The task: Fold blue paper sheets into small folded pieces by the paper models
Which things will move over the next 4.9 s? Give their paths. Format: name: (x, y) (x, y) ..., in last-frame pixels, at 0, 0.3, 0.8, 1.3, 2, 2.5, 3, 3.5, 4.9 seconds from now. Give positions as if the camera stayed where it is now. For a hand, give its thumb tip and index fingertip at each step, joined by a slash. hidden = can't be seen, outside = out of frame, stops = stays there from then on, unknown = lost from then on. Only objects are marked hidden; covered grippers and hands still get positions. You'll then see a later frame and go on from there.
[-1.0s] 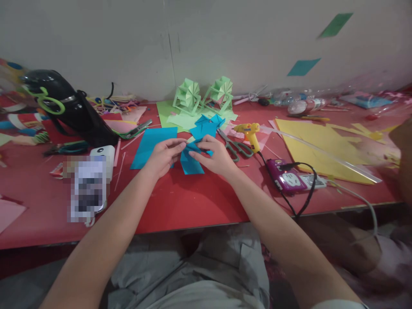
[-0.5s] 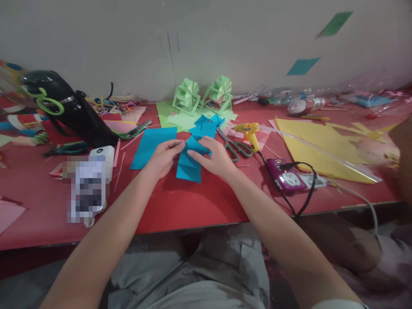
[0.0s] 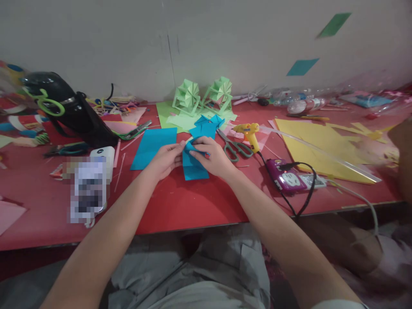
partly folded blue paper sheet: (194, 160) (192, 155) (191, 149) (198, 155) (193, 144) (197, 152) (197, 153) (195, 151) (191, 145)
left hand: (188, 141)/(189, 149) (187, 140)/(185, 146) (185, 139)/(181, 141) (195, 150)/(193, 148) (188, 148)/(186, 144) (196, 157)/(194, 150) (195, 149)/(191, 152) (189, 144)/(185, 149) (187, 140)/(183, 148)
right hand: (190, 152)/(189, 154) (188, 155)/(189, 154) (196, 148)/(194, 144) (199, 150)/(187, 149) (194, 146)/(197, 148) (196, 148)/(194, 149) (196, 148)/(193, 150) (192, 149)/(187, 149) (191, 147)/(192, 149)

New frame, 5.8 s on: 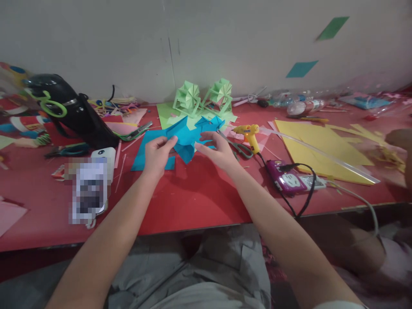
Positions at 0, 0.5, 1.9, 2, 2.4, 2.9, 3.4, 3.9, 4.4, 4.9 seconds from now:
partly folded blue paper sheet: (185, 140) (193, 142) (194, 144) (194, 144) (191, 145) (186, 143) (189, 147) (191, 149) (190, 155) (188, 148)
left hand: (180, 137)/(171, 148) (195, 146)/(189, 150) (190, 148)/(187, 153) (192, 148)/(188, 153) (191, 148)/(185, 153) (191, 143)/(184, 144) (192, 145)/(186, 142) (188, 148)/(184, 146) (187, 152)/(183, 146) (184, 146)/(172, 135)
right hand: (195, 145)/(199, 136) (207, 147)/(202, 133) (203, 136)/(200, 140) (200, 137)/(201, 144) (200, 139)/(202, 147) (197, 140)/(197, 147) (195, 144)/(199, 151) (196, 144)/(200, 152) (195, 153)/(206, 160) (199, 144)/(202, 141)

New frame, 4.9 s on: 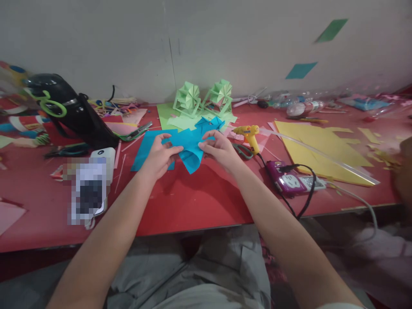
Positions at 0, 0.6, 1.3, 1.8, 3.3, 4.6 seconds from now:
partly folded blue paper sheet: (188, 149) (197, 138) (191, 149) (188, 156) (195, 158) (193, 162)
left hand: (184, 146)/(172, 136) (179, 136)/(181, 145) (194, 149)/(191, 145) (188, 144)/(185, 146) (188, 151)/(195, 147) (192, 151)/(191, 150)
right hand: (199, 145)/(202, 141) (202, 139)/(204, 140) (198, 142)/(201, 144) (198, 147)/(192, 143) (197, 143)/(200, 149) (191, 153)/(192, 153)

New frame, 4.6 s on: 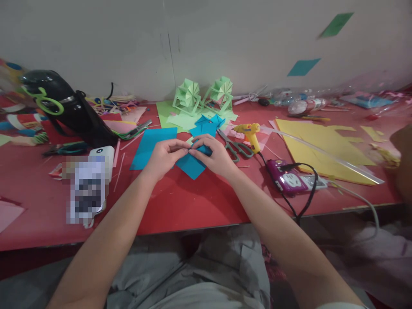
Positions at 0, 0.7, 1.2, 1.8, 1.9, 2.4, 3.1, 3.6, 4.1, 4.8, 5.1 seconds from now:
partly folded blue paper sheet: (192, 160) (193, 160) (193, 161) (193, 161) (193, 161) (190, 154) (187, 152) (190, 150) (187, 154) stops
left hand: (192, 149)/(191, 148) (190, 153)/(191, 147) (191, 151)/(190, 148) (194, 151)/(191, 147) (195, 152)/(191, 147) (190, 148)/(184, 144) (185, 147)/(181, 142) (188, 149)/(183, 141) (193, 151)/(189, 146) (190, 143)/(187, 145) (186, 140)/(184, 145)
right hand: (190, 151)/(192, 151) (192, 149)/(192, 151) (191, 150)/(192, 152) (192, 149)/(194, 145) (192, 149)/(195, 143) (197, 141)/(198, 147) (198, 142)/(198, 151) (199, 144)/(199, 134) (197, 148)/(192, 143) (200, 148)/(193, 145) (201, 147)/(193, 145)

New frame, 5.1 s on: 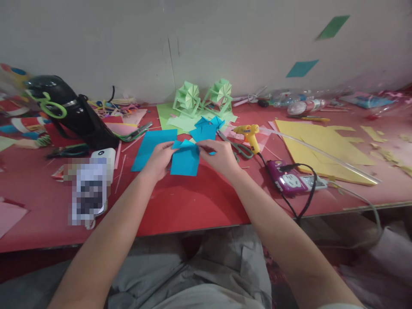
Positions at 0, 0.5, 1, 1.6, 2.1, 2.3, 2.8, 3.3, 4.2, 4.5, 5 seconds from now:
partly folded blue paper sheet: (185, 158) (183, 153) (187, 155) (188, 152) (197, 156) (194, 147) (195, 151) (196, 152) (194, 149) (194, 144) (190, 147)
left hand: (186, 142)/(184, 146) (187, 146)/(184, 148) (188, 145)/(186, 151) (173, 128)/(189, 143) (182, 140)/(190, 143) (191, 147)/(182, 146) (196, 152)/(191, 151) (195, 151)/(192, 153) (183, 147)/(187, 137) (188, 145)/(182, 127) (188, 143)/(182, 152)
right hand: (201, 149)/(193, 146) (199, 145)/(194, 146) (197, 144)/(198, 149) (197, 147)/(198, 146) (199, 143)/(195, 140) (200, 141)/(199, 138) (200, 141)/(201, 145) (201, 142)/(202, 146) (204, 136)/(205, 144) (207, 132)/(206, 141) (203, 136)/(201, 130)

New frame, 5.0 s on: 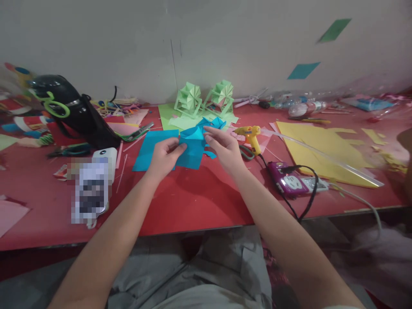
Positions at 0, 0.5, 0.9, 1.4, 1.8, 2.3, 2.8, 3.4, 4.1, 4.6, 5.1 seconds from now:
partly folded blue paper sheet: (192, 148) (192, 155) (192, 149) (191, 152) (190, 153) (192, 153) (191, 154) (192, 157) (193, 154) (195, 153) (193, 157)
left hand: (190, 144)/(184, 152) (192, 144)/(191, 150) (190, 145)/(183, 137) (189, 146)/(188, 140) (188, 144)/(187, 141) (187, 143)/(187, 142) (186, 142)/(186, 142) (195, 147)/(191, 145) (194, 147)/(190, 145) (194, 147)/(191, 140) (198, 149)/(193, 146)
right hand: (205, 137)/(203, 131) (196, 146)/(194, 144) (199, 141)/(202, 146) (197, 146)/(199, 149) (196, 147)/(200, 151) (200, 140)/(201, 149) (198, 142)/(201, 151) (198, 144)/(201, 153) (199, 142)/(199, 149) (200, 139)/(202, 149) (196, 144)/(197, 149)

